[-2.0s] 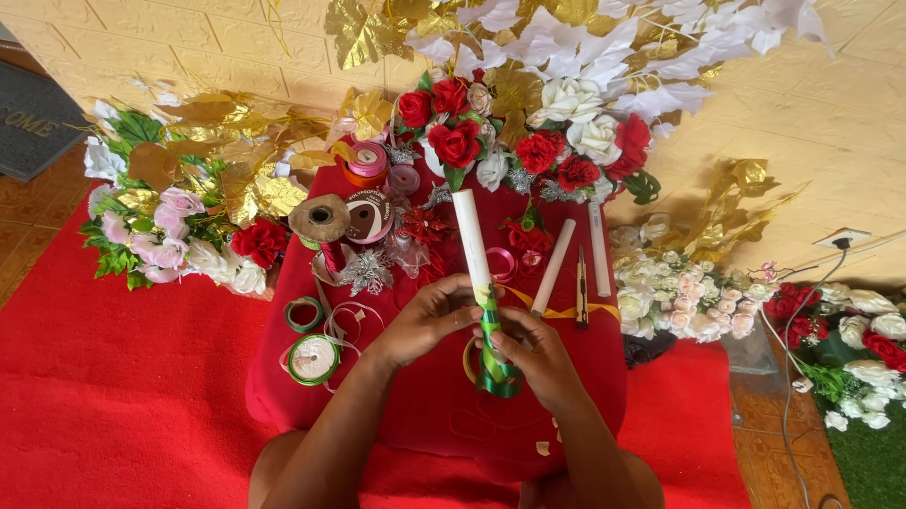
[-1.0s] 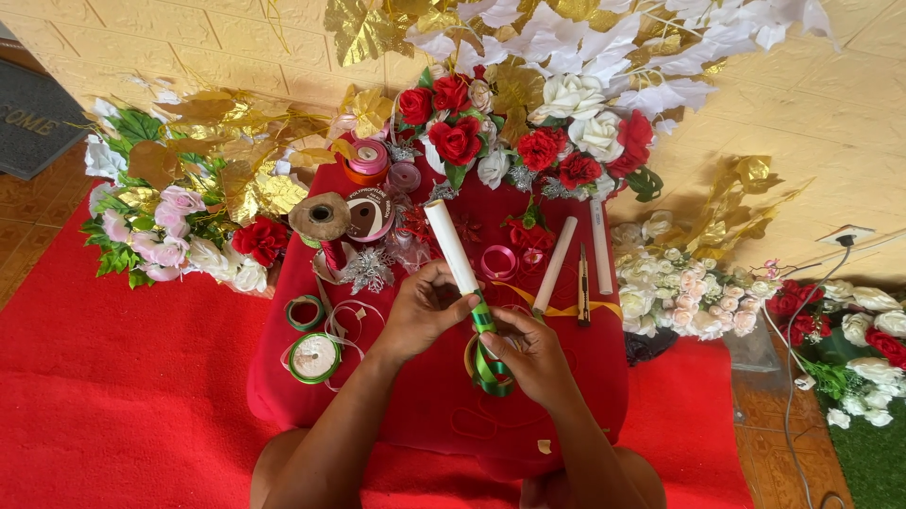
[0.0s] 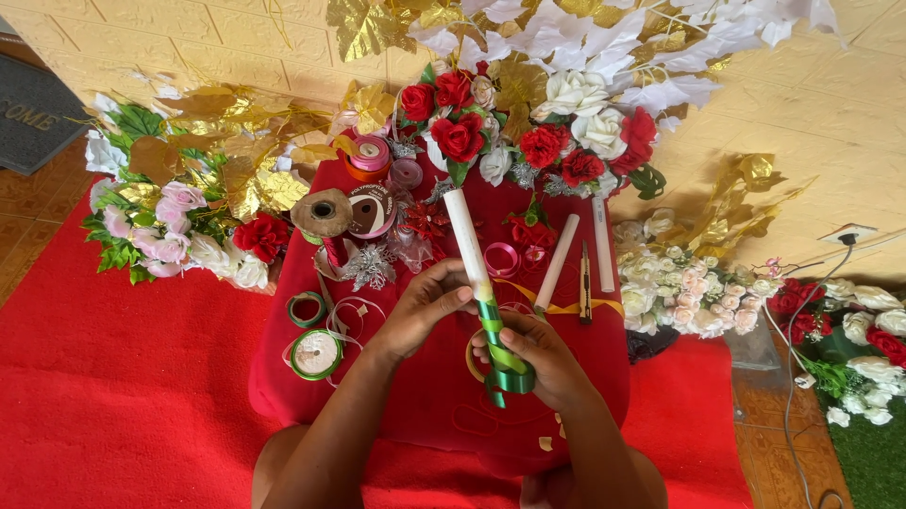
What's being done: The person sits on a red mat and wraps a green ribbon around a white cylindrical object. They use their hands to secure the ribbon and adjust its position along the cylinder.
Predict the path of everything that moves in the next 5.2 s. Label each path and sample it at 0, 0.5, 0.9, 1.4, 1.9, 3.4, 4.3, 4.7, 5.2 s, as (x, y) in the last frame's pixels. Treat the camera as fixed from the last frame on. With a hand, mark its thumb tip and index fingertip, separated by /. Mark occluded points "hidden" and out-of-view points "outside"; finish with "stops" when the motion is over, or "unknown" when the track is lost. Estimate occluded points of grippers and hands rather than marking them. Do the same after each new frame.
white cylinder with green ribbons: (481, 287) (471, 291) (475, 288) (455, 275) (443, 264) (455, 272) stops
left hand: (470, 292)/(480, 266) (485, 301)/(478, 273) (477, 284)/(479, 273) (458, 273)/(453, 253) (446, 264)/(436, 246) (452, 270)/(459, 253) (459, 274)/(461, 255) stops
right hand: (498, 336)/(479, 320) (485, 334)/(475, 313) (485, 336)/(472, 319) (488, 357)/(481, 341) (500, 352)/(498, 351) (474, 372)/(474, 355) (508, 338)/(493, 316) (496, 353)/(476, 326) (503, 361)/(477, 330)

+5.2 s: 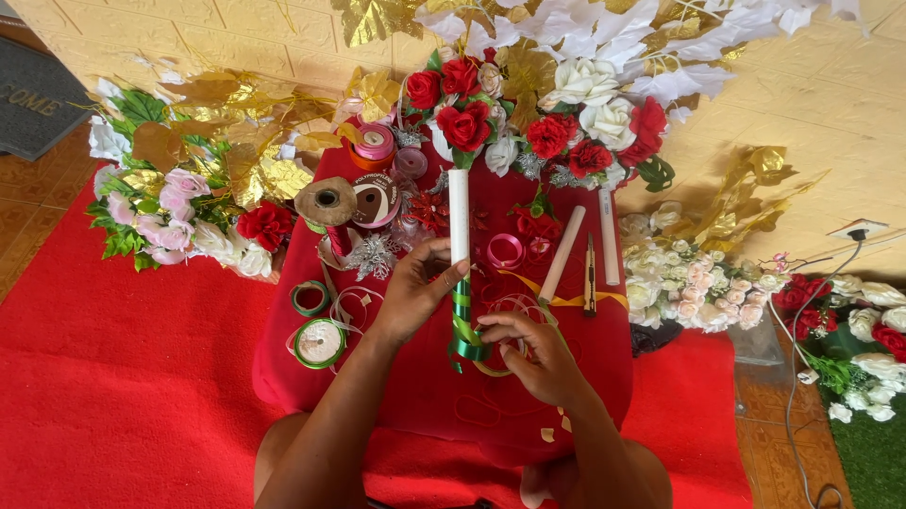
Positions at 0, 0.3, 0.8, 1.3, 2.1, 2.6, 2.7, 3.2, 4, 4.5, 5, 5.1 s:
white cylinder with green ribbons: (460, 263) (459, 264) (464, 267) (475, 278) (472, 277) (475, 278) (478, 280) (480, 284) (481, 284) (516, 274) (550, 263) (554, 264)
left hand: (468, 268)/(461, 244) (468, 267)/(461, 243) (474, 273)/(461, 249) (486, 283)/(472, 259) (482, 280)/(469, 257) (487, 285)/(475, 262) (490, 287)/(477, 263) (490, 290)/(476, 266) (494, 295)/(475, 269) (483, 277)/(481, 275) (487, 284)/(492, 285) (485, 282)/(490, 284)
right hand: (507, 353)/(482, 321) (505, 350)/(481, 320) (490, 329)/(477, 316) (474, 336)/(476, 316) (471, 340)/(470, 318) (484, 330)/(486, 306) (474, 344)/(477, 316) (470, 349)/(473, 319) (480, 328)/(483, 306) (511, 314)/(507, 297) (536, 304)/(524, 275) (546, 307)/(531, 274)

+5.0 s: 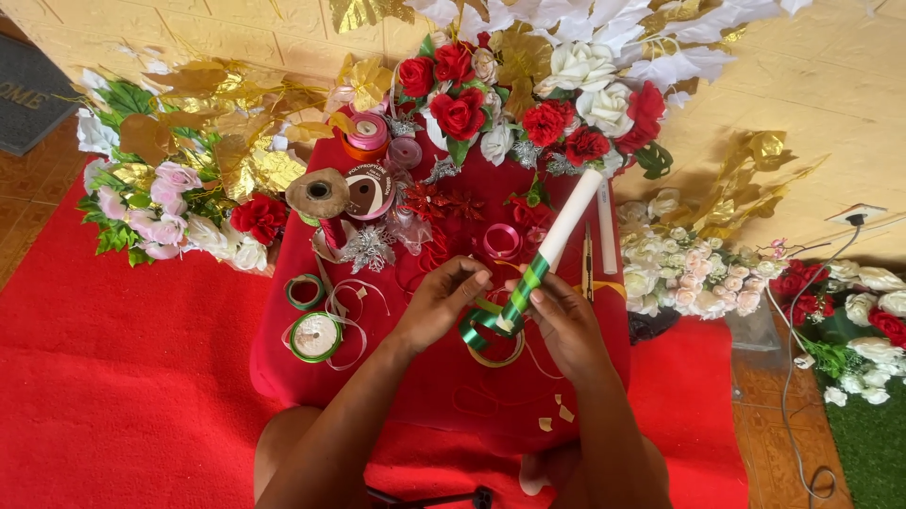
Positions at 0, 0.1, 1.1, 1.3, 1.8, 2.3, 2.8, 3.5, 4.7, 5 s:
white cylinder with green ribbons: (548, 253) (551, 254) (523, 273) (522, 281) (503, 285) (459, 255) (455, 279) (454, 262) (521, 316) (521, 319)
left hand: (484, 275)/(489, 276) (482, 274)/(487, 276) (491, 315)/(498, 296) (504, 347)/(501, 305) (486, 349)/(490, 314) (463, 301)/(462, 276) (477, 330)/(475, 290) (472, 312)/(463, 286) (507, 353)/(528, 335) (506, 357)/(525, 343)
right hand: (534, 295)/(521, 265) (544, 297)/(528, 264) (505, 325)/(505, 298) (499, 328)/(503, 303) (473, 336)/(490, 309) (541, 315)/(542, 289) (546, 329)/(546, 314) (522, 376)/(528, 365) (528, 310)/(515, 287) (527, 315)/(512, 286)

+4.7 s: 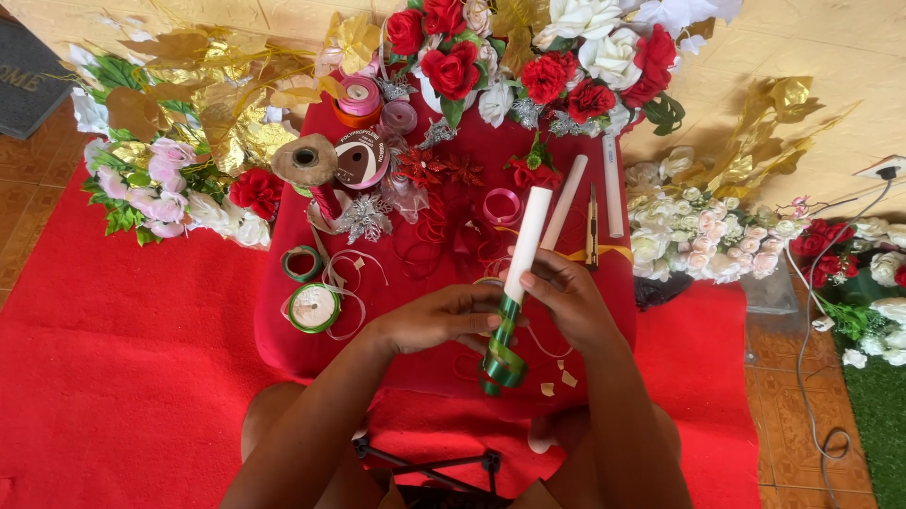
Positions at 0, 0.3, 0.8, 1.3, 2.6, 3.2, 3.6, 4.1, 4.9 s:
white cylinder with green ribbons: (517, 283) (516, 286) (520, 287) (526, 289) (521, 293) (539, 285) (539, 281) (528, 280) (521, 284)
left hand: (501, 320)/(524, 303) (500, 326)/(521, 311) (502, 325)/(524, 306) (504, 326)/(519, 309) (513, 330)/(527, 307) (516, 337)/(526, 292) (518, 326)/(518, 292) (518, 322)/(521, 295) (515, 331)/(520, 308)
right hand: (524, 277)/(512, 254) (523, 282)/(508, 253) (524, 281)/(509, 253) (541, 285)/(516, 244) (519, 282)/(512, 261) (527, 259)/(547, 247) (527, 251)/(553, 245) (516, 258)/(542, 254) (532, 262)/(527, 241)

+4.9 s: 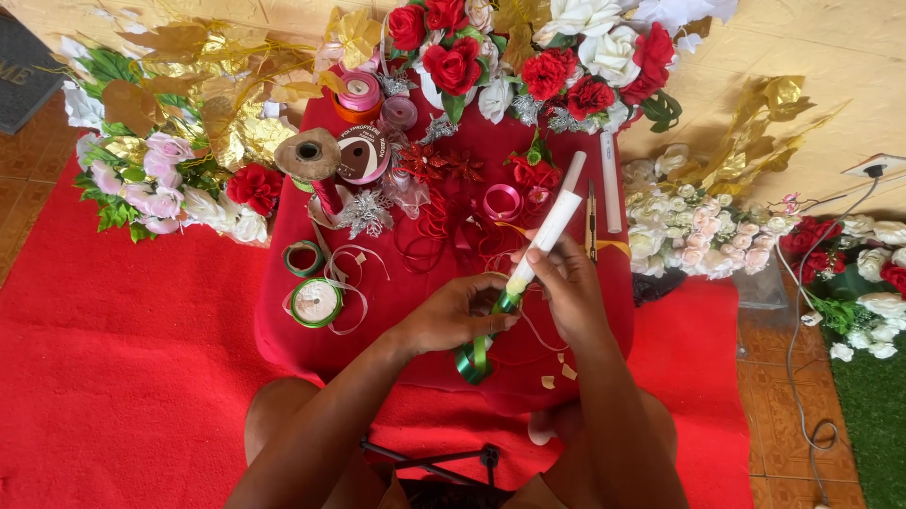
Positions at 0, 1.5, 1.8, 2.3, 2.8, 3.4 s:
white cylinder with green ribbons: (521, 277) (461, 227) (459, 234) (461, 241) (461, 237) (502, 271)
left hand: (516, 323)/(521, 301) (472, 251)/(471, 240) (471, 257)/(468, 249) (471, 261)/(472, 244) (474, 260)/(476, 244) (495, 316)/(511, 301)
right hand: (532, 255)/(527, 235) outside (622, 460)/(633, 479) (617, 442)/(616, 450) (633, 351)/(606, 351) (530, 259)/(508, 231)

